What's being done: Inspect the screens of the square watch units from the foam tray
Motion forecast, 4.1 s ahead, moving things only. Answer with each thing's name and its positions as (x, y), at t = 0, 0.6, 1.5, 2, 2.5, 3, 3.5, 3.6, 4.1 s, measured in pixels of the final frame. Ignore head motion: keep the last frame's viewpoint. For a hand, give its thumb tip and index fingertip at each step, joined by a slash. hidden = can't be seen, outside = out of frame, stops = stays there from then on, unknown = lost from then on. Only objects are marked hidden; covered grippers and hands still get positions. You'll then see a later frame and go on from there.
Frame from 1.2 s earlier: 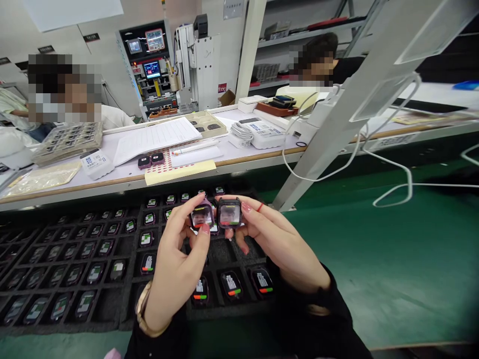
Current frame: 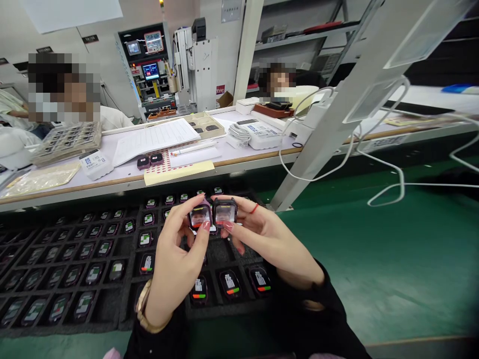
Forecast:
square watch unit with purple rim: (200, 217) (200, 216) (203, 219) (199, 221) (225, 242) (222, 247) (220, 253) stops
square watch unit with black rim: (225, 212) (228, 211) (228, 210) (230, 211) (264, 204) (250, 211) (231, 221) (225, 221) (218, 222)
left hand: (207, 221)/(202, 196) (207, 223)/(201, 195) (209, 225)/(204, 198) (207, 219)/(204, 203) (222, 251)/(225, 222) (223, 260)/(227, 244) (235, 242)/(225, 196) (230, 241)/(226, 202) (224, 238)/(212, 200)
right hand: (219, 222)/(209, 199) (222, 219)/(212, 194) (221, 219)/(211, 195) (224, 219)/(212, 194) (257, 215)/(246, 186) (246, 224)/(232, 192) (227, 231)/(214, 206) (224, 232)/(211, 206) (228, 233)/(214, 204)

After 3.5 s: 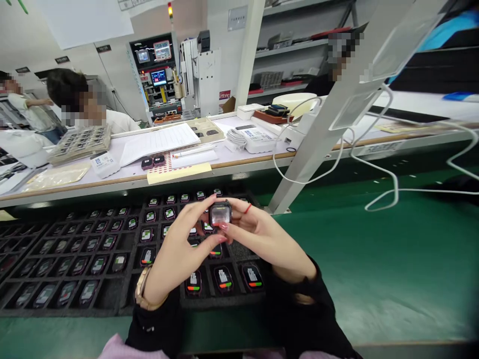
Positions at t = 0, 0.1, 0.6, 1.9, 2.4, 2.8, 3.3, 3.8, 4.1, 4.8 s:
square watch unit with black rim: (220, 214) (215, 215) (209, 215) (203, 209) (214, 213) (207, 210) (209, 211) (208, 210) (208, 210) (194, 198)
left hand: (223, 232)/(215, 192) (219, 233)/(216, 197) (214, 229)/(204, 196) (207, 220)/(199, 190) (214, 225)/(213, 196) (212, 222)/(203, 190) (214, 225)/(205, 192) (213, 223)/(205, 192) (212, 222)/(206, 192) (200, 211)/(190, 177)
right hand: (215, 222)/(207, 202) (213, 223)/(205, 202) (215, 224)/(206, 199) (240, 195)/(235, 190) (213, 212)/(209, 194) (237, 194)/(246, 173) (227, 205)/(212, 196) (216, 219)/(206, 198) (214, 218)/(205, 197) (230, 210)/(223, 190)

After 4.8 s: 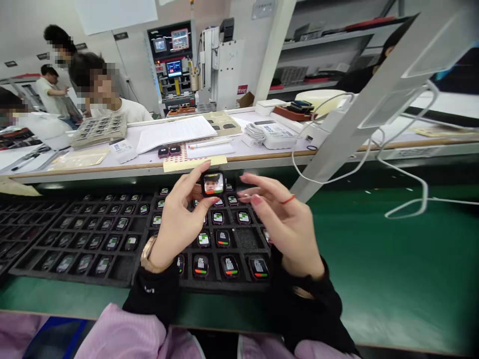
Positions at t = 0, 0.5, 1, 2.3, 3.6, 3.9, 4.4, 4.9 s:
square watch unit with black rim: (213, 183) (205, 164) (237, 199) (230, 198) (228, 197) (188, 193) (173, 194) (175, 193)
left hand: (218, 196)/(211, 163) (213, 181)/(203, 142) (236, 210)/(238, 182) (230, 211)/(228, 177) (225, 209)/(227, 178) (193, 204)/(184, 179) (175, 204)/(170, 182) (177, 203)/(171, 181)
right hand: (249, 197)/(243, 178) (274, 193)/(266, 177) (235, 203)/(231, 184) (241, 194)/(227, 182) (237, 192)/(225, 182) (247, 188)/(234, 183) (244, 189)/(229, 186) (246, 190)/(231, 187)

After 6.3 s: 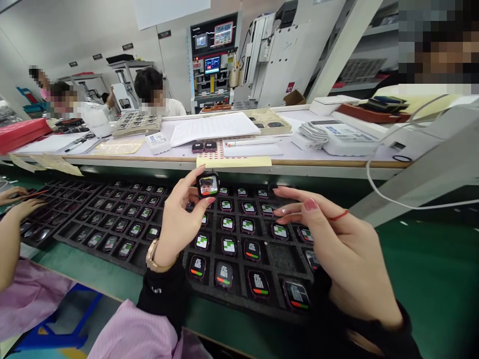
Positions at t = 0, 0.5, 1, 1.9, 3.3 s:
right hand: (303, 198)/(279, 193) (299, 200)/(278, 193) (291, 202)/(274, 193) (288, 204)/(274, 194) (283, 206)/(269, 197)

